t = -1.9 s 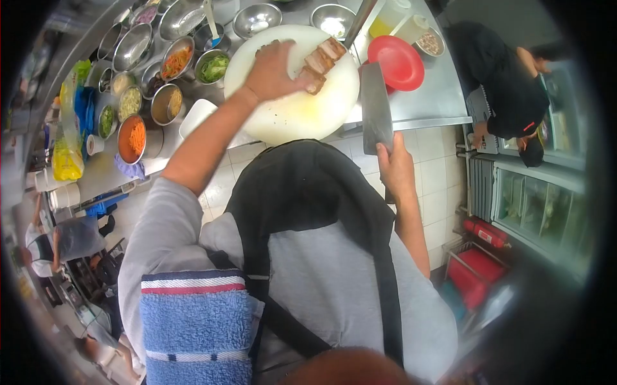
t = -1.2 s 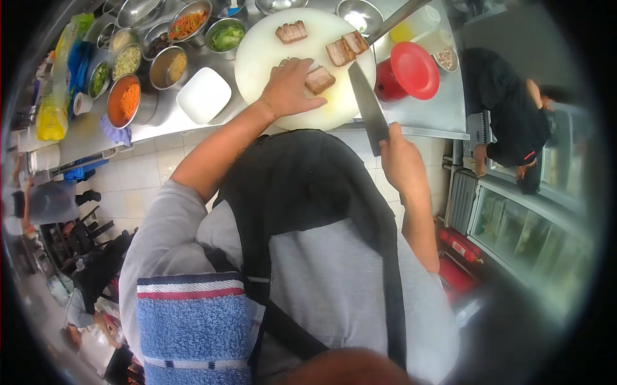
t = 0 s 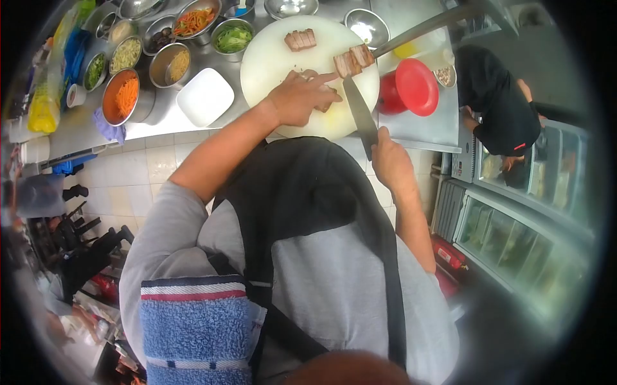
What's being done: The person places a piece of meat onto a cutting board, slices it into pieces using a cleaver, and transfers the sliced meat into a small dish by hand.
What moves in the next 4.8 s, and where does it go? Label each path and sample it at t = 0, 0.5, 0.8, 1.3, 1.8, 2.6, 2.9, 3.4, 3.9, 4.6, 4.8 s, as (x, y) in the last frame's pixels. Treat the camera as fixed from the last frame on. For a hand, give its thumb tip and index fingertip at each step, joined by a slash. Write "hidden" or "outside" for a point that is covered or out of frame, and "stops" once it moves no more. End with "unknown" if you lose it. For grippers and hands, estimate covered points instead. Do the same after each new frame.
steel cleaver: (362, 117) (356, 111) (335, 106) (332, 106) (331, 103) (335, 97) (334, 96) (333, 102) (321, 101) (323, 106) (322, 107)
pork belly piece: (327, 98) (312, 91) (311, 96) (311, 95) (310, 94) (316, 91) (317, 92) (310, 96) stops
left hand: (313, 106)/(331, 93) (311, 104)/(309, 75) (312, 108)/(306, 84) (311, 104)/(306, 85) (313, 103)/(306, 82) (319, 99)/(312, 81) (318, 98)/(311, 81) (309, 108)/(301, 86) (308, 105)/(301, 89) (52, 134)/(35, 143) (106, 127)/(96, 123)
right hand: (374, 147)/(382, 141) (371, 143)/(380, 137) (359, 139)/(363, 132) (361, 141)/(361, 130) (358, 138)/(360, 127) (364, 129)/(363, 119) (363, 127)/(362, 116) (361, 136)/(364, 125) (353, 134)/(351, 122) (342, 136)/(348, 118) (344, 137)/(348, 118)

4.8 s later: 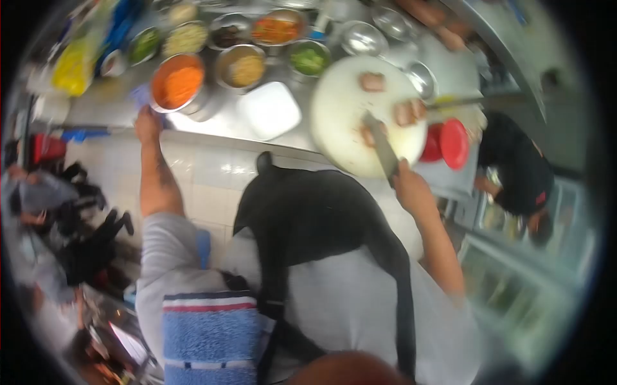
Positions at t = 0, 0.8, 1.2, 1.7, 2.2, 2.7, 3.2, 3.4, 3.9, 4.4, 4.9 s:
steel cleaver: (383, 149) (418, 157) (430, 182) (430, 193) (432, 192) (430, 173) (428, 177) (428, 181) (430, 171) (429, 163) (403, 160)
pork belly piece: (372, 134) (378, 135) (376, 135) (383, 86) (375, 77) stops
pork belly piece: (405, 114) (405, 114) (405, 114) (405, 114) (405, 114) (405, 114) (405, 114) (407, 114) (379, 137) (383, 155) (375, 142)
left hand: (144, 108)/(134, 101) (356, 140)/(388, 121) (365, 135)/(384, 131) (370, 83)/(392, 85) (376, 86)/(406, 59) (146, 109)/(134, 96) (369, 112)/(377, 88) (408, 137)/(407, 104) (373, 146)/(396, 121) (375, 156)/(398, 141) (377, 155)/(376, 131)
right hand: (397, 180)/(402, 164) (418, 191)/(427, 186) (425, 210)/(431, 208) (422, 219)/(429, 218) (426, 217)/(432, 214) (424, 203)/(431, 195) (420, 206)/(427, 206) (420, 210)/(426, 209) (428, 203)/(435, 199) (427, 194)/(433, 191) (414, 189)/(420, 183)

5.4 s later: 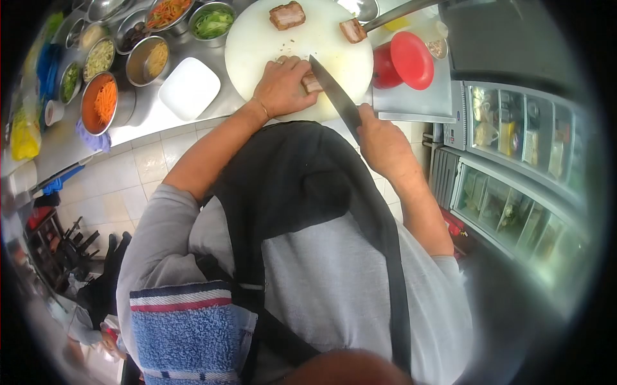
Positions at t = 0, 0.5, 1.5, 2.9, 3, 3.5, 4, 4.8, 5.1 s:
steel cleaver: (337, 96) (330, 91) (339, 84) (332, 98) (327, 91) (364, 94) (395, 117) (398, 127) (399, 124)
pork belly piece: (311, 83) (314, 80) (317, 79) (315, 78) (314, 79) (317, 80) (308, 62) (291, 5) (294, 5)
left hand: (313, 93)/(308, 72) (313, 91)/(307, 71) (323, 88)/(314, 70) (309, 92)/(303, 75) (309, 93)/(302, 76) (321, 99)/(307, 61) (320, 67)/(308, 49) (306, 21)/outside (310, 22)/outside
right hand: (365, 130)/(367, 120) (355, 124)/(358, 114) (368, 116)/(368, 107) (362, 128)/(361, 117) (358, 126)/(359, 114) (378, 132)/(388, 122) (397, 149)/(405, 146) (396, 158)/(404, 154) (397, 157)/(405, 153)

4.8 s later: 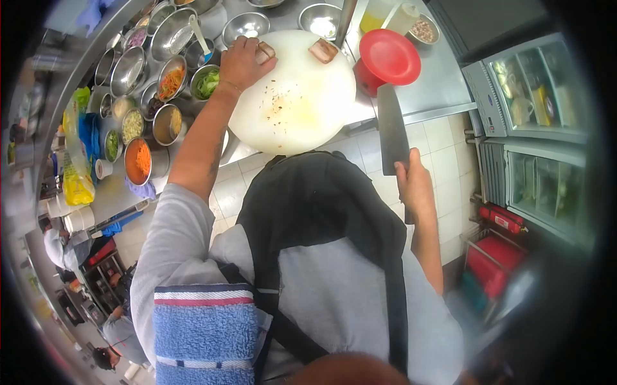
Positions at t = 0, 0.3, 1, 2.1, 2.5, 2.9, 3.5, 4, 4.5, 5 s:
steel cleaver: (391, 131) (391, 128) (374, 116) (357, 130) (338, 121) (333, 114) (329, 114) (325, 114) (320, 113) (318, 113)
pork belly piece: (323, 51) (323, 51) (313, 98) (314, 117) (311, 113) (310, 111) (304, 109) stops
left hand: (273, 60)/(256, 43) (274, 60)/(258, 37) (315, 110)/(310, 84) (304, 122)/(302, 90) (312, 125)/(301, 102) (309, 119)/(299, 102) (299, 119)/(300, 90) (308, 121)/(297, 101) stops
right hand: (398, 165)/(407, 158) (397, 163)/(407, 156) (387, 154)/(397, 147) (377, 158)/(383, 150) (364, 149)/(371, 141) (362, 143)/(368, 135) unknown

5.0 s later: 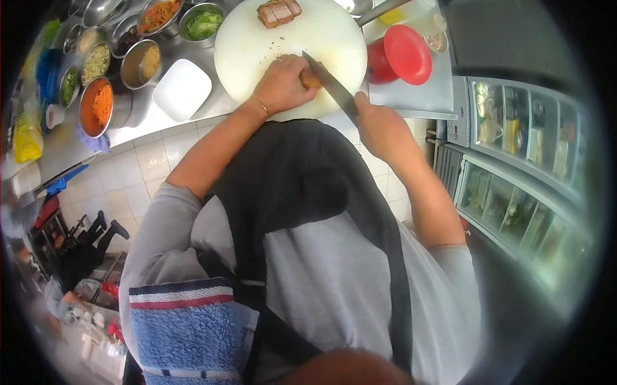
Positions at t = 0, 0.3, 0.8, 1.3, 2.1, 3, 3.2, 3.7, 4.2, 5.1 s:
steel cleaver: (334, 88) (330, 88) (344, 85) (341, 82) (331, 89) (325, 85) (350, 47) (330, 17) (334, 23) (334, 23)
pork belly piece: (311, 78) (313, 77) (318, 75) (316, 75) (310, 77) (312, 75) (313, 74) (314, 76) (314, 77) (285, 5)
left hand: (312, 89)/(306, 71) (311, 85)/(305, 67) (322, 84)/(313, 63) (320, 81)/(312, 67) (311, 91)/(303, 70) (309, 89)/(302, 74) (309, 91)/(298, 70) (291, 99)/(280, 72) (310, 93)/(305, 69) (281, 18)/outside
right hand: (370, 121)/(367, 111) (363, 116)/(361, 106) (375, 118)/(375, 109) (375, 113)/(373, 104) (366, 124)/(369, 113) (356, 115)/(358, 105) (376, 96)/(377, 83) (339, 63)/(339, 35) (326, 90)/(317, 68) (296, 15)/outside

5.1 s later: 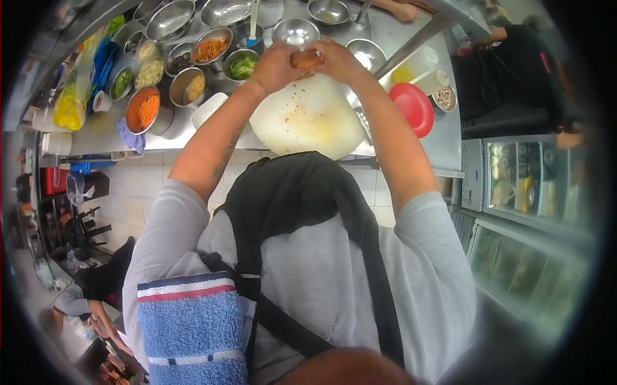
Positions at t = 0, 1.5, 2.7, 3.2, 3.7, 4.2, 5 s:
pork belly piece: hidden (278, 70) (227, 125) (227, 123) (228, 123) (229, 124) hidden
pork belly piece: hidden (275, 65) (223, 121) stops
pork belly piece: (306, 61) (273, 58) (216, 114) stops
sliced pork belly piece: hidden (279, 76) (228, 130) stops
left hand: (301, 71)/(299, 54) (272, 64)/(259, 56) (208, 113)/(211, 117) (209, 115)/(213, 118) (205, 122)/(210, 121) (208, 123)/(211, 120) (228, 129)/(210, 119)
right hand: (314, 71)/(307, 50) (281, 67)/(275, 47) (217, 116)/(223, 114) (215, 116)/(225, 113) (224, 113)/(230, 111) (228, 116)/(232, 111) (229, 123)/(230, 115)

